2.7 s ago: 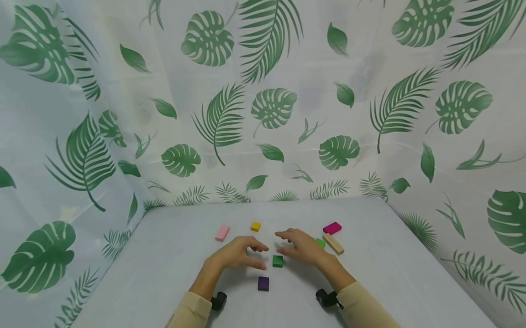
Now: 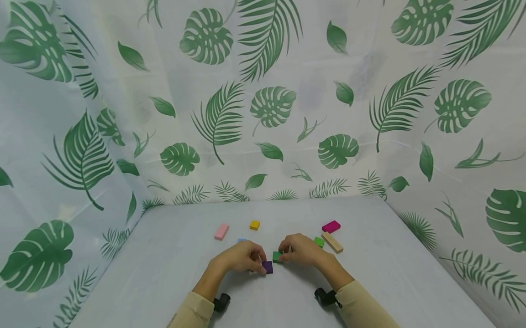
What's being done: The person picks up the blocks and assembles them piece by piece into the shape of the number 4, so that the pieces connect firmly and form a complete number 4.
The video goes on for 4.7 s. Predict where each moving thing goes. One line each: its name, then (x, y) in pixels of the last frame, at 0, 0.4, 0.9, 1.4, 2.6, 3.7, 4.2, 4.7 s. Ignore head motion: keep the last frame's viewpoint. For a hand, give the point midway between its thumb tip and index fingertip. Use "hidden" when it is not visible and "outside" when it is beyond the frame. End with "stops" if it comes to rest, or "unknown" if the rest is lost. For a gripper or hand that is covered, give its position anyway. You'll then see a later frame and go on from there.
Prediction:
dark purple square block: (267, 267) (269, 265) (271, 264) (276, 265) stops
left hand: (274, 266) (275, 265) (277, 265) (281, 266) (283, 267) stops

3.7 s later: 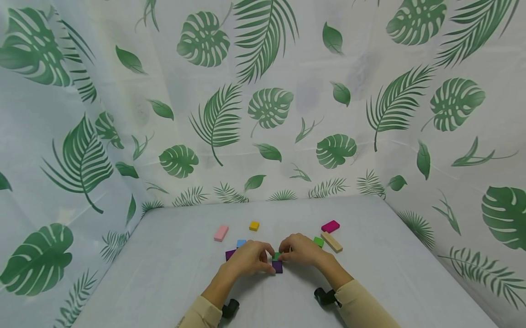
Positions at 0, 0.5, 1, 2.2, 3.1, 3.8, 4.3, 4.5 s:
right hand: (286, 257) (286, 256) (287, 256) (302, 238) (318, 234) (326, 240) (323, 243) (319, 243)

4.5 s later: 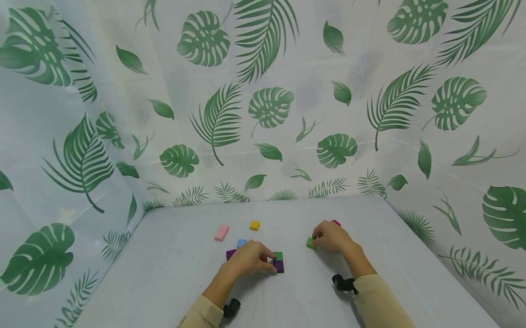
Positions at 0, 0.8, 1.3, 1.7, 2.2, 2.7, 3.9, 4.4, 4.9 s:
lime green square block: (311, 242) (300, 243) (293, 244) (288, 245) (282, 246) (279, 246) stops
right hand: (320, 243) (308, 243) (301, 242) (297, 243) (293, 244) (289, 245) stops

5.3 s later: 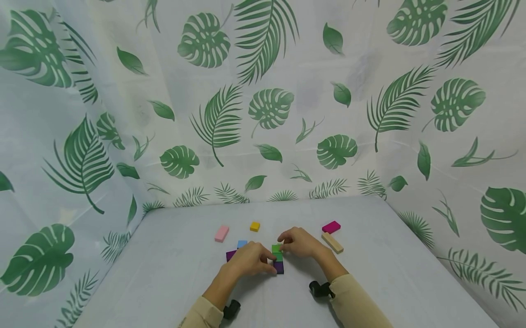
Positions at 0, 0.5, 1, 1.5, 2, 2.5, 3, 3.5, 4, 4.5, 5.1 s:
long natural wood block: hidden hidden hidden hidden (334, 245) (334, 245) (334, 245) (334, 245) (332, 242) (323, 241) (317, 241)
right hand: (288, 245) (296, 239) (307, 231) (317, 229) (325, 230) (330, 231) (332, 235) (337, 237) (340, 240) (332, 239) (327, 240)

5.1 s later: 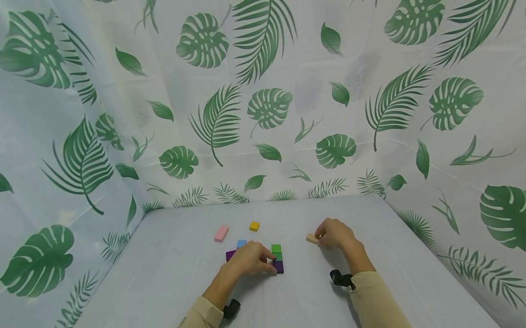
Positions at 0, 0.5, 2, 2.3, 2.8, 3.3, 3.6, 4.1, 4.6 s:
long natural wood block: (316, 241) (309, 240) (297, 239) (295, 239) (292, 239) (289, 239) (288, 239) (287, 240) (284, 240)
right hand: (326, 239) (318, 239) (306, 238) (304, 238) (303, 239) (300, 240) (299, 239) (297, 240) (295, 241)

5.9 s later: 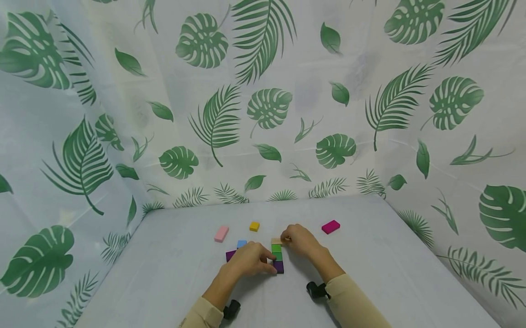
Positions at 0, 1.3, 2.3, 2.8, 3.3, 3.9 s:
left hand: (285, 266) (286, 265) (285, 265) (282, 256) (265, 238) (252, 243)

